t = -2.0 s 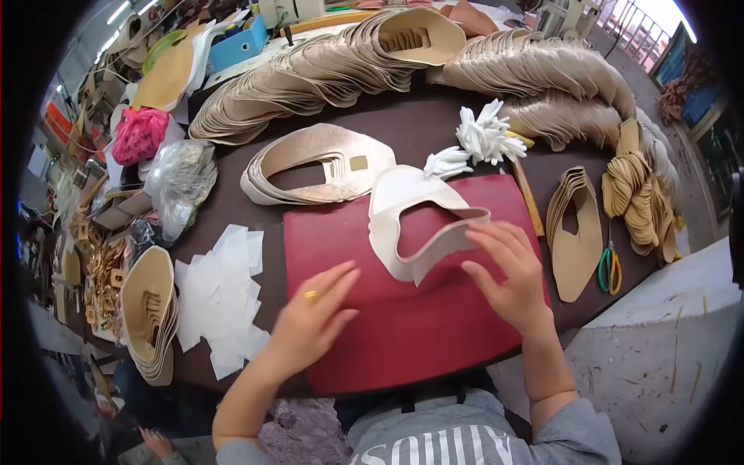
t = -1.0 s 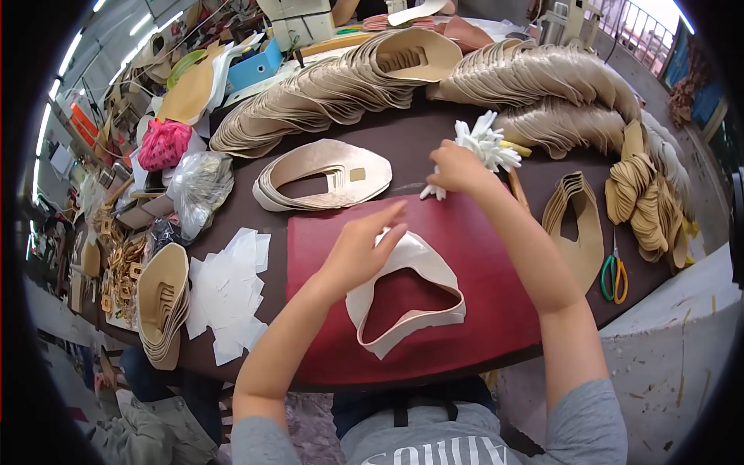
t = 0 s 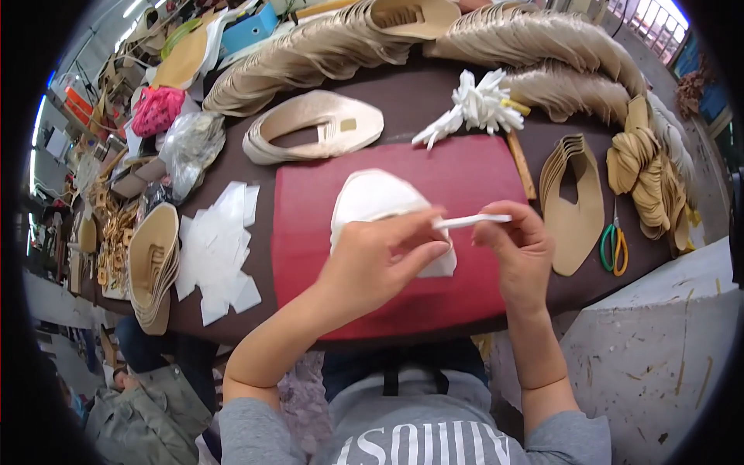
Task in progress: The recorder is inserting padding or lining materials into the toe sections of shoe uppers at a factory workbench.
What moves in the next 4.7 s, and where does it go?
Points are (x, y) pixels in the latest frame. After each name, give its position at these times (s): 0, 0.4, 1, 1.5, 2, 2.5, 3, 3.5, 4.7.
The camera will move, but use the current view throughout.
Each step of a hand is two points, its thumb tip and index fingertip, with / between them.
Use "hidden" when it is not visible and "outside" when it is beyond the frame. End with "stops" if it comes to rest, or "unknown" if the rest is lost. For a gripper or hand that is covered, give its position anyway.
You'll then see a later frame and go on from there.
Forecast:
cream shoe upper: (381, 209) (413, 258) (426, 282) (425, 272) (412, 279) (375, 284) (382, 329) (376, 241) (345, 230)
white foam strip: (471, 220) (440, 303) (425, 290) (432, 277) (422, 283) (415, 276) (407, 336) hidden hidden
tan shoe lining: (573, 212) (573, 212) (573, 212) (573, 212) (573, 212) (573, 212) (573, 212) (566, 201) (399, 284)
left hand: (435, 265)/(441, 225) (386, 295)/(398, 259) (394, 313)/(424, 279) (416, 297)/(425, 271) (385, 311)/(386, 287) (401, 331)/(392, 315) (382, 344)/(386, 289) (433, 303)/(450, 268) (359, 308)/(341, 283)
right hand: (474, 234)/(477, 211) (458, 302)/(462, 276) (443, 291)/(453, 274) (442, 290)/(455, 270) (434, 294)/(443, 271) (429, 280)/(438, 273) (455, 273)/(453, 243) (560, 241)/(566, 237) (433, 298)/(431, 280)

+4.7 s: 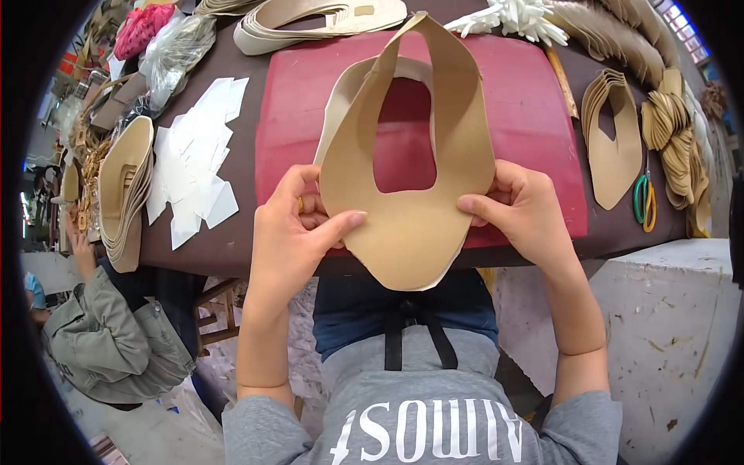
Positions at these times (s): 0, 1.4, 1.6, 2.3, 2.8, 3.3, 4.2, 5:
cream shoe upper: (346, 99) (357, 138) (357, 142) (367, 110) (424, 115) (411, 121) (536, 124) (544, 112)
tan shoe lining: (407, 198) (413, 151) (408, 148) (378, 172) (364, 182) (456, 78) (557, 94) hidden
left hand: (358, 215)/(335, 180) (457, 244)/(460, 191) (455, 215)/(454, 163) (458, 180)/(462, 143) (465, 159)/(461, 138) (484, 135)/(482, 112) (509, 132)/(510, 125) (486, 119)/(494, 110)
right hand: (464, 207)/(460, 183) (479, 136)/(465, 117) (477, 133)/(463, 116) (493, 119)/(488, 112) (497, 113)/(485, 95) (526, 104)/(514, 82) (539, 120)/(555, 121) (551, 114)/(560, 116)

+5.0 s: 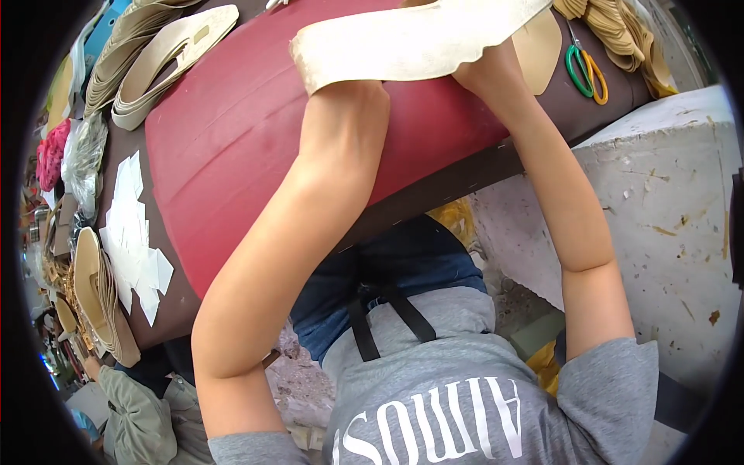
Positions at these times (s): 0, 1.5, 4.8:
cream shoe upper: (413, 41) (200, 198) (133, 244)
tan shoe lining: hidden (265, 200) (192, 135)
left hand: (340, 89)/(346, 73) (229, 264)/(212, 233) (218, 321)/(214, 305)
right hand: (424, 38)/(443, 35) (284, 205)/(253, 187) (278, 268)/(261, 256)

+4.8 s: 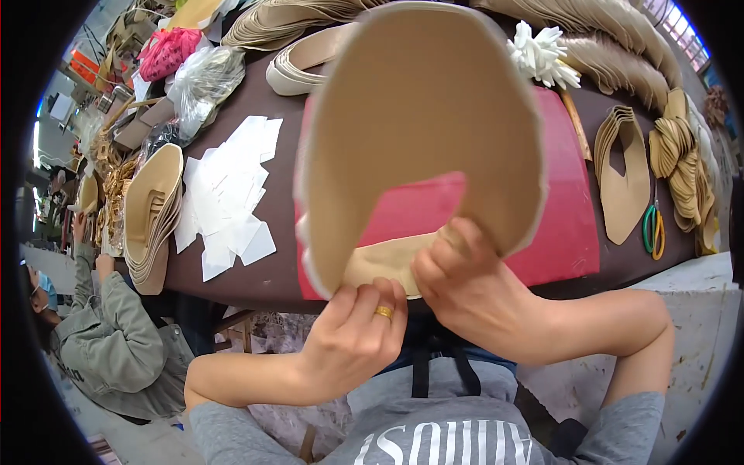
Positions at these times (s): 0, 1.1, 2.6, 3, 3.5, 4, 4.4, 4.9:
cream shoe upper: (308, 192) (267, 211) hidden hidden hidden hidden hidden hidden
tan shoe lining: (418, 145) (295, 222) (159, 214) stops
cream shoe upper: (305, 58) (305, 58) (319, 71) (315, 74) outside (347, 222) stops
white reinforcement sheet: hidden hidden hidden hidden hidden (238, 249) (234, 266) (291, 217)
left hand: (376, 300)/(383, 286) (221, 293)/(249, 288) (312, 123)/(317, 99) (314, 129)/(321, 107) (311, 134)/(324, 113) (217, 265)/(216, 247) (221, 262)/(223, 250) (240, 298)/(241, 280)
right hand: (455, 279)/(445, 266) (481, 264)/(473, 253) (372, 96)/(370, 91) (362, 104)/(361, 100) outside (272, 223)/(255, 215) (248, 258)/(243, 251) (360, 284)/(337, 274)

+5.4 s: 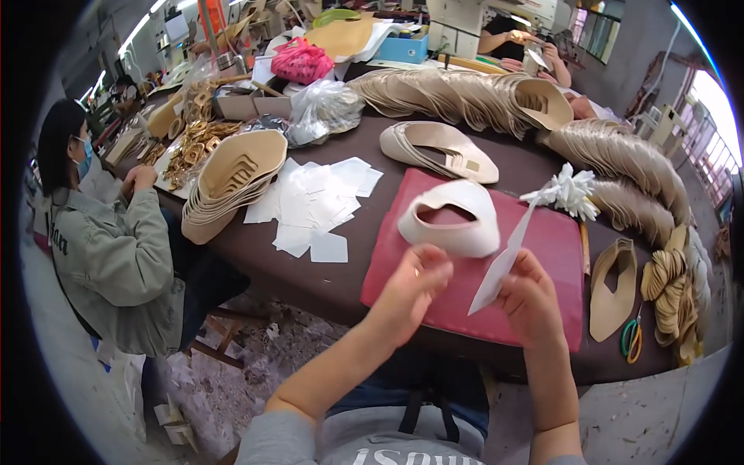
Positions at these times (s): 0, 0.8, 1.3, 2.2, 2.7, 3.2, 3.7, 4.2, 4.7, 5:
cream shoe upper: (451, 221) (458, 205) (476, 195) (475, 209) (449, 202) (410, 209) (400, 215) (401, 212) (429, 248) (427, 256)
white reinforcement sheet: (505, 258) (550, 220) (516, 220) (502, 252) (460, 242) (432, 250) (417, 251) (429, 243) (433, 270) (425, 283)
left hand: (447, 280)/(447, 255) (453, 237)/(455, 195) (484, 242)/(501, 215) (504, 255)/(500, 258) (460, 245)/(459, 243) (431, 239)/(442, 214) (429, 249)/(436, 236) (379, 216)/(394, 194) (398, 279)/(391, 258) (416, 269)/(418, 255)
right hand: (507, 273)/(500, 250) (541, 245)/(540, 224) (520, 246)/(541, 212) (524, 219)/(514, 197) (498, 241)/(494, 237) (468, 263)/(471, 259) (451, 249)/(455, 230) (471, 252)/(475, 229) (502, 244)/(499, 242) (472, 261)/(463, 269)

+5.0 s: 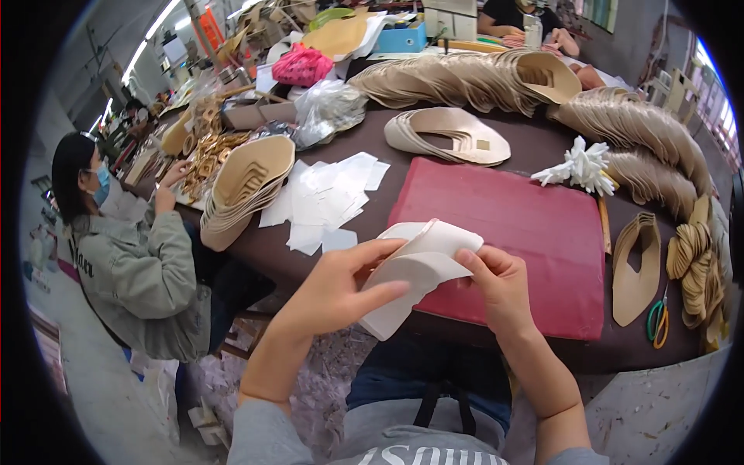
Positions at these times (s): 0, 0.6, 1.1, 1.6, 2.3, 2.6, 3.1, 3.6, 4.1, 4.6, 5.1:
cream shoe upper: (424, 250) (416, 279) (405, 304) (404, 309) (416, 293) (399, 227) (499, 209) (495, 249) stops
white reinforcement sheet: (413, 279) (409, 297) (452, 315) hidden hidden hidden hidden hidden hidden hidden hidden
small bunch of white foam strips: (551, 174) (551, 174) (551, 174) (551, 174) (551, 174) (551, 174) (541, 164) (546, 171) (555, 163) (573, 181) (560, 185)
white foam strip: hidden hidden hidden hidden hidden hidden hidden hidden hidden (590, 186) (626, 222)
left hand: (399, 265)/(402, 251) (383, 287)/(392, 272) (436, 292)/(470, 297) (452, 265)/(447, 240) (456, 248)/(457, 225) (393, 170)/(383, 160) (463, 242)/(477, 233) (537, 175)/(547, 165) (552, 163)/(552, 163) (558, 179)/(561, 178) (541, 176)/(541, 177)
right hand: (462, 254)/(455, 262) (441, 299)/(442, 294) (483, 268)/(472, 258) (478, 266)/(475, 256) (520, 214)/(487, 233) (608, 163)/(590, 161) (559, 164)/(556, 157) (556, 188)/(557, 179) (559, 173)/(561, 170) (592, 184)/(588, 181) (641, 231)/(641, 217)

